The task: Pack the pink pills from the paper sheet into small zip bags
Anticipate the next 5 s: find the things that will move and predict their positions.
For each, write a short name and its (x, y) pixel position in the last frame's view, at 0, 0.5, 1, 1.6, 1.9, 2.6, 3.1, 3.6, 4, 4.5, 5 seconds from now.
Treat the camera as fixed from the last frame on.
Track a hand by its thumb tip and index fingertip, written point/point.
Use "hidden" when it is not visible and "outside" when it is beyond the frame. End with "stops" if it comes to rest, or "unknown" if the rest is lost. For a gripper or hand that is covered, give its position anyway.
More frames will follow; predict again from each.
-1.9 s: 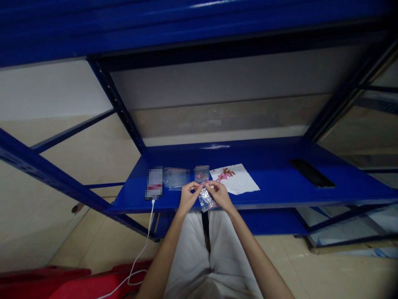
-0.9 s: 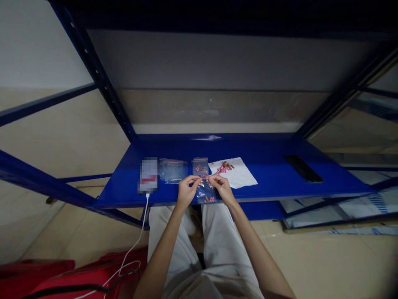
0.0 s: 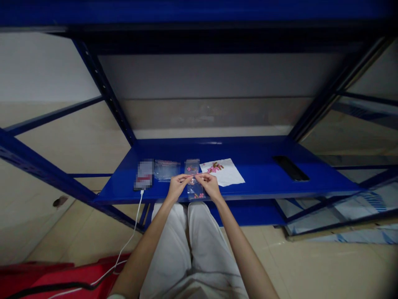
left hand: (193, 178)/(192, 178) (193, 177)/(192, 179) (191, 175)/(191, 175) (194, 174)/(193, 177) (195, 174)/(194, 175) (194, 176)/(195, 176) (193, 176)/(196, 178) (191, 174)/(195, 177) (185, 173)/(191, 175) (187, 174)/(192, 177) (189, 177)/(193, 182)
right hand: (197, 177)/(195, 178) (195, 175)/(195, 177) (198, 174)/(195, 175) (201, 173)/(200, 173) (203, 173)/(203, 175) (199, 174)/(197, 177) (197, 176)/(197, 179) (196, 175)/(199, 180) (198, 173)/(197, 175) (193, 177)/(194, 178) (196, 177)/(195, 181)

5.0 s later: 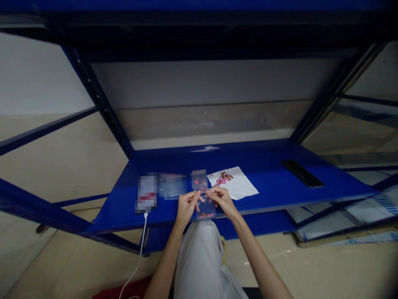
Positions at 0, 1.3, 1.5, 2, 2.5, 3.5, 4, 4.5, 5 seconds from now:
small clear zip bag with pink pills: (205, 205) (199, 179) stops
small clear zip bag: hidden (171, 184) (173, 184) (226, 219) (225, 221) (200, 228) (204, 226) (196, 219) (201, 225)
left hand: (200, 193)/(204, 197) (181, 191)/(179, 186) (178, 191)/(179, 186) (208, 227)/(221, 219) (212, 226)/(216, 223) (199, 223)/(202, 235) (200, 226)/(205, 239) (198, 225)/(202, 231) (200, 229)/(205, 232)
right hand: (208, 193)/(207, 196) (203, 174)/(207, 165) (210, 175)/(212, 167) (226, 203)/(220, 202) (233, 215)/(224, 207) (201, 229)/(198, 224) (202, 239)/(201, 233) (203, 224)/(200, 226) (208, 221)/(212, 219)

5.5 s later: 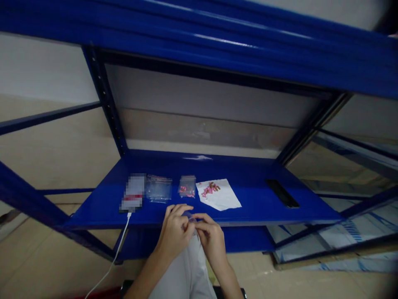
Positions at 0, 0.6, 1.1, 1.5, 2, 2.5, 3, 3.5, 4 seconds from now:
small clear zip bag: (192, 223) (196, 230) (200, 227) (194, 201) (193, 194) (194, 198) (189, 191) (189, 192) (192, 195)
left hand: (188, 222)/(187, 234) (199, 234)/(205, 216) (199, 230)/(208, 215) (196, 207)/(195, 192) (193, 199)/(192, 186) (196, 202)/(195, 189) (191, 196)/(188, 184) (189, 196)/(188, 186) (194, 200)/(192, 188)
right hand: (196, 228)/(186, 229) (195, 230)/(192, 224) (194, 226)/(191, 221) (209, 199)/(208, 197) (205, 196)/(207, 197) (198, 195)/(196, 192) (203, 196)/(204, 197) (206, 195)/(207, 196) (201, 195)/(200, 194)

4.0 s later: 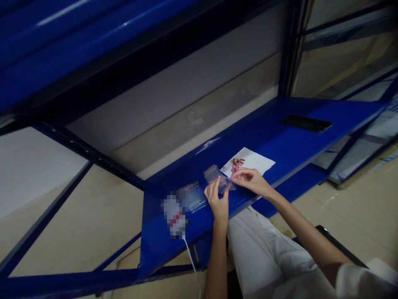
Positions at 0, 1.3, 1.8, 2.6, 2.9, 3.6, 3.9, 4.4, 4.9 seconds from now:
right hand: (232, 179)/(230, 178) (236, 174)/(238, 174) (228, 183)/(228, 182) (233, 176)/(232, 174) (230, 171)/(230, 171) (233, 171)/(230, 170) (235, 177)/(235, 175) (224, 184)/(221, 183) (245, 160)/(244, 158)

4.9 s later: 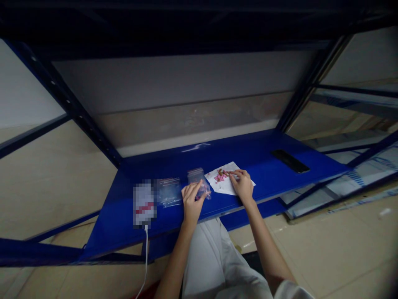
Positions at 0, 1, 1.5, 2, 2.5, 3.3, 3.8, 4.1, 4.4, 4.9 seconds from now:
small clear zip bag: (203, 189) (205, 202) (208, 196) (210, 193) (206, 193) (207, 199) (208, 202) stops
left hand: (209, 192)/(203, 181) (205, 196)/(210, 188) (205, 191)/(207, 189) (206, 190)/(200, 183) (200, 189)/(196, 179) (202, 191)/(202, 192) (201, 191)/(203, 193) (201, 191)/(205, 195) (204, 193)/(206, 196) (205, 194)/(204, 199)
right hand: (231, 174)/(230, 172) (209, 190)/(203, 183) (212, 186)/(211, 185) (213, 186)/(213, 183) (213, 185)/(209, 184) (211, 189)/(208, 188) (210, 191)/(210, 196) stops

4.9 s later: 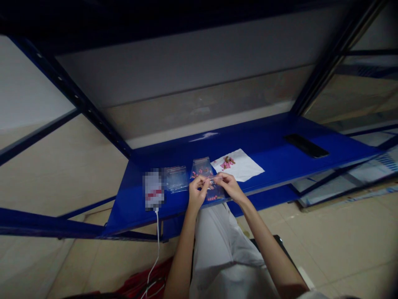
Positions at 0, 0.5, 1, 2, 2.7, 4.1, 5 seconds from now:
small clear zip bag: (214, 189) (213, 188) (213, 188) (216, 188) (214, 190) (201, 167) (201, 165)
small clear zip bag: hidden hidden hidden hidden hidden (173, 177) (207, 179)
left hand: (210, 180)/(210, 185) (208, 178)/(208, 183) (205, 177)/(210, 180) (211, 179)/(211, 183) (209, 179)/(212, 186) (186, 181)/(184, 173) (203, 180)/(207, 177)
right hand: (214, 180)/(216, 183) (215, 178)/(214, 181) (217, 176)/(220, 182) (216, 177)/(221, 182) (213, 179)/(213, 181) (205, 162)/(208, 155) (213, 172)/(210, 168)

